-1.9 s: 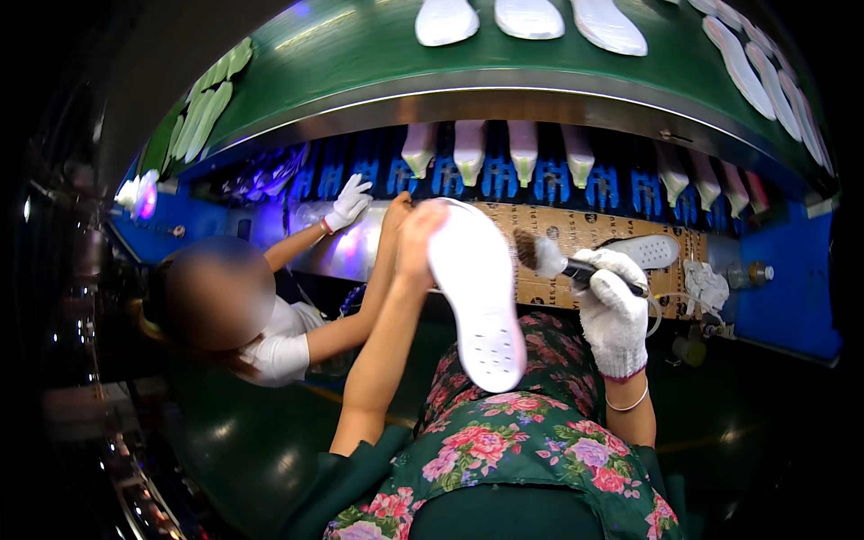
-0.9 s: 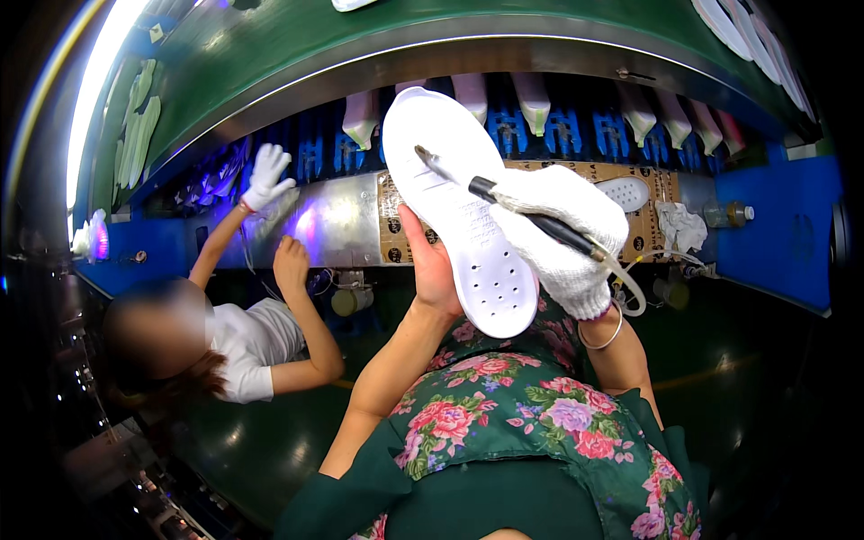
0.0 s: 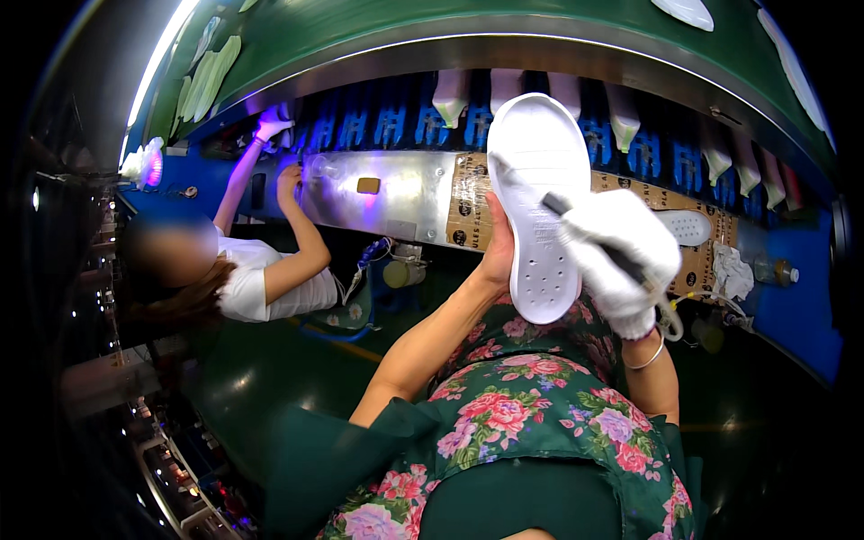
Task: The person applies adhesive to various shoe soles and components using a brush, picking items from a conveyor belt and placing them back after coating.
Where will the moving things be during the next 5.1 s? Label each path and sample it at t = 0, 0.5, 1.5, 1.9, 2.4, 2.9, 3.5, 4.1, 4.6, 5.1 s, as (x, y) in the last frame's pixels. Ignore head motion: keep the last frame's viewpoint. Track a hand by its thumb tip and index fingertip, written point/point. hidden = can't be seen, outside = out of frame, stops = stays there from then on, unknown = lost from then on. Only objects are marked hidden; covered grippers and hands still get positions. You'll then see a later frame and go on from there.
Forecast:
white shoe sole: (541, 207) (501, 192) (447, 151) (472, 135) (533, 162) (525, 166) (525, 215) (514, 198) (520, 184) (522, 172)
black glue brush with tube: (556, 204) (539, 195) (488, 256) (482, 274) (498, 266) (549, 235) (547, 229) (536, 192) (515, 183) (518, 179)
left hand: (477, 189)/(561, 179) (442, 184)/(524, 162) (380, 156)/(491, 160) (395, 121)/(513, 131) (479, 114)/(538, 141) (484, 113)/(542, 128) (474, 177)/(526, 167) (470, 196)/(536, 178) (488, 204)/(557, 191) (497, 186)/(571, 180)
right hand: (574, 236)/(577, 224) (549, 247)/(544, 218) (495, 288)/(483, 278) (493, 304)/(481, 288) (504, 288)/(495, 271) (554, 241)/(551, 221) (560, 250)/(560, 235) (545, 233)/(549, 209) (533, 217)/(541, 196) (501, 207)/(559, 175)

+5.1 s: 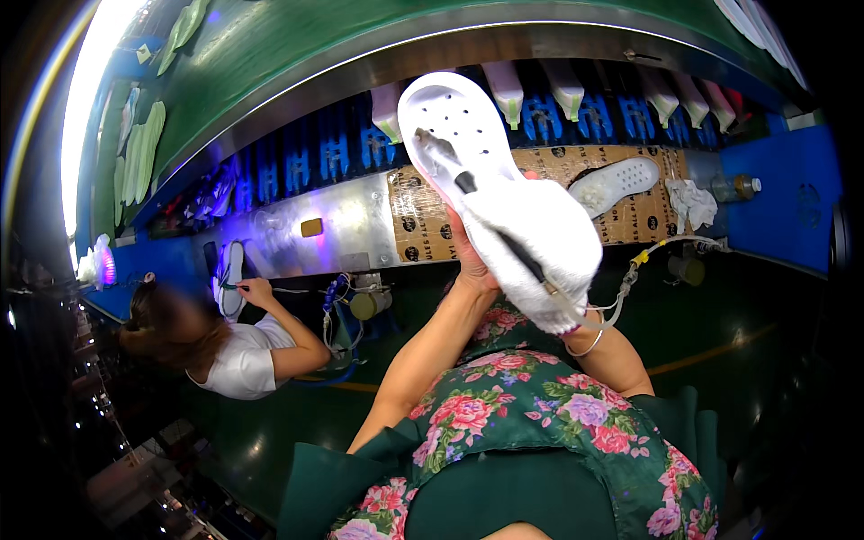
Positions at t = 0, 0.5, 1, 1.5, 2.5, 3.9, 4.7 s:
white shoe sole: (470, 175) (451, 180) (425, 172) (393, 172) (418, 173) (402, 163) (365, 186)
black glue brush with tube: (467, 184) (475, 189) (441, 216) (448, 225) (458, 255) (436, 275) (422, 303)
left hand: (449, 197)/(520, 168) (419, 193)/(487, 148) (389, 194)/(480, 143) (354, 189)/(440, 135) (340, 187)/(446, 140) (345, 153)/(445, 133) (330, 194)/(407, 159)
right hand: (459, 216)/(507, 168) (493, 214)/(493, 200) (462, 248)/(454, 229) (471, 256)/(462, 236) (476, 281)/(471, 266) (457, 286)/(452, 269) (448, 312)/(436, 297)

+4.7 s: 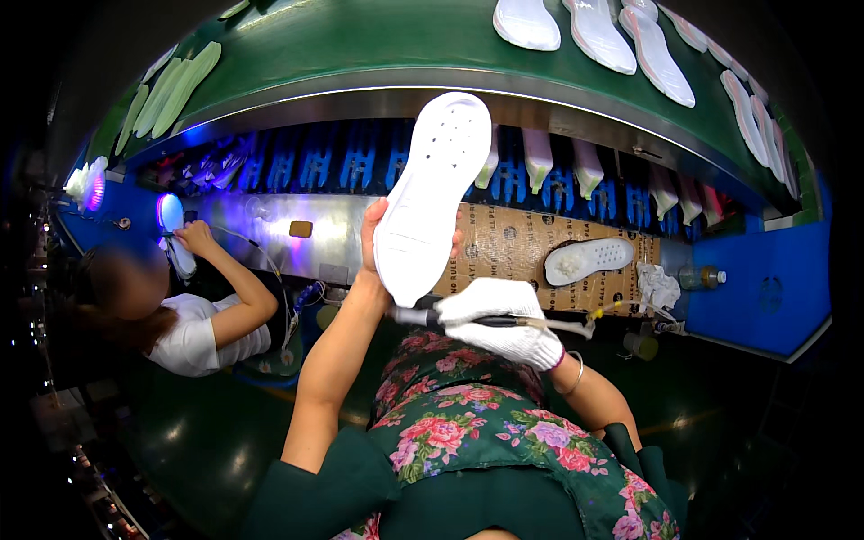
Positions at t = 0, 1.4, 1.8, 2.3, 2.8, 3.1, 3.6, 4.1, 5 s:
white shoe sole: (431, 198) (377, 198) (430, 42) (453, 36) (456, 22) stops
black glue brush with tube: (435, 319) (532, 271) (527, 279) (524, 278) (532, 266) (522, 254) (524, 248) (556, 220) (470, 237)
light green shoe sole: (188, 88) (188, 88) (188, 88) (188, 88) (188, 88) (173, 116) (217, 86) (403, 254) (451, 255)
left hand: (373, 195)/(449, 188) (293, 227)/(413, 175) (385, 38)/(453, 29) (481, 49)/(453, 12) (329, 15)/(309, 7) (192, 96)/(164, 103) (209, 114)/(206, 125) (358, 183)/(367, 173) (382, 233)/(464, 210)
right hand: (456, 332)/(450, 316) (548, 275)/(546, 261) (540, 286)/(542, 274) (536, 282)/(539, 270) (547, 268)/(546, 257) (533, 255)/(534, 245) (536, 248)/(536, 236) (569, 226)/(562, 209) (488, 260)/(493, 242)

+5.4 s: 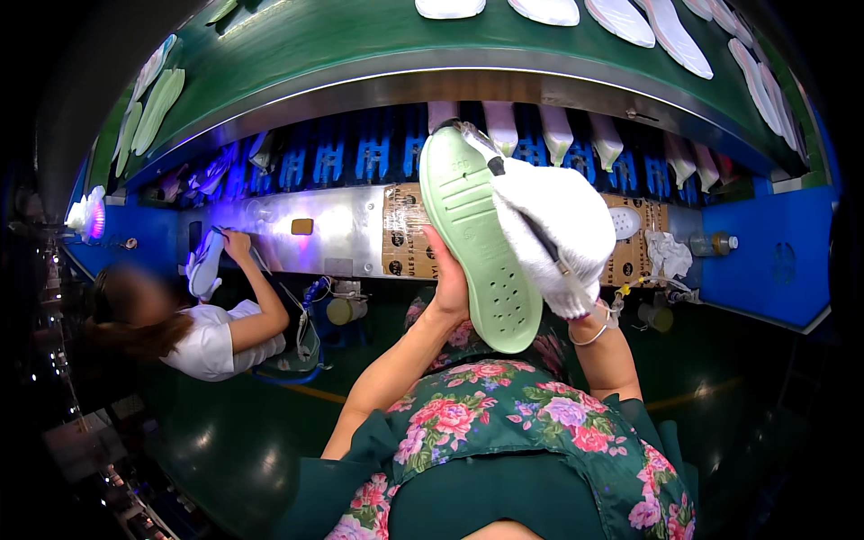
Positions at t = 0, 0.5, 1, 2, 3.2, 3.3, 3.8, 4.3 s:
black glue brush with tube: (497, 167) (459, 212) (428, 266) (414, 289) (417, 272) (414, 292) (423, 286) (450, 226)
light green shoe sole: (479, 239) (469, 245) (429, 235) (366, 195) (436, 189) (438, 192) (421, 192) (430, 216)
left hand: (420, 222)/(491, 196) (408, 225)/(486, 206) (368, 223)/(440, 192) (305, 200)/(408, 175) (407, 129)/(467, 148) (417, 132)/(470, 154) (405, 132)/(454, 147) (423, 209)/(451, 200)
right hand: (507, 217)/(503, 191) (479, 249)/(468, 232) (460, 283)/(450, 267) (436, 315)/(419, 300) (431, 308)/(412, 295) (428, 319)/(410, 308) (443, 285)/(435, 272) (467, 241)/(462, 226)

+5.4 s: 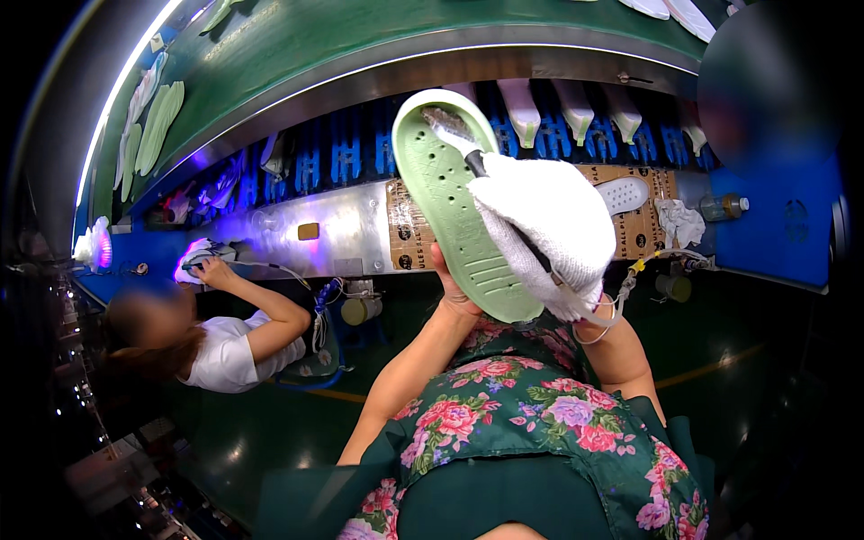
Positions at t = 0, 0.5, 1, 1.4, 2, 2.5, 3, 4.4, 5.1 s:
black glue brush with tube: (477, 163) (470, 185) (445, 217) (440, 213) (438, 266) (452, 263) (461, 267) (452, 271) (546, 115)
light green shoe sole: (462, 207) (468, 196) (450, 176) (409, 171) (397, 167) (410, 155) (428, 149) (457, 145) (472, 190)
left hand: (423, 242)/(479, 195) (429, 233)/(491, 196) (397, 211)/(469, 168) (368, 209)/(450, 152) (353, 199)/(445, 149) (348, 188)/(434, 129) (350, 160)/(462, 132) (385, 126)/(482, 122) (410, 182)/(481, 173)
right hand: (489, 238)/(479, 191) (490, 241)/(478, 207) (471, 233)/(468, 216) (463, 246)/(455, 226) (466, 280)/(455, 263) (473, 290)/(460, 277) (481, 277)/(480, 264) (476, 289)/(475, 275) (551, 141)/(551, 117)

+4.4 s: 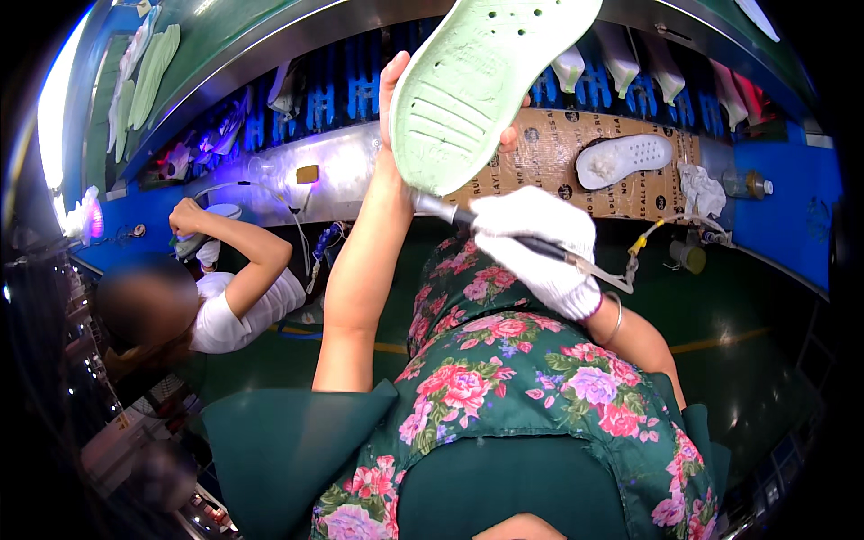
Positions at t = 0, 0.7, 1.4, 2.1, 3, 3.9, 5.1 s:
black glue brush with tube: (464, 219) (586, 48) (518, 224) (596, 149) (600, 127) (494, 140) (519, 149)
light green shoe sole: (475, 74) (493, 126) (408, 61) (371, 92) (263, 144) (176, 40) (178, 23)
light green shoe sole: (154, 76) (154, 76) (154, 76) (154, 76) (154, 76) (154, 76) (137, 113)
left hand: (390, 50)/(505, 52) (418, 114)/(501, 110) (320, 128)/(434, 71) (324, 159)/(403, 101) (263, 199)/(320, 104) (205, 43)/(156, 61) (159, 123)/(149, 129)
right hand: (491, 241)/(490, 225) (590, 79)/(592, 51) (537, 229)/(527, 210) (615, 171)/(608, 145) (619, 139)/(610, 120) (506, 139)/(506, 122) (531, 149)/(529, 133)

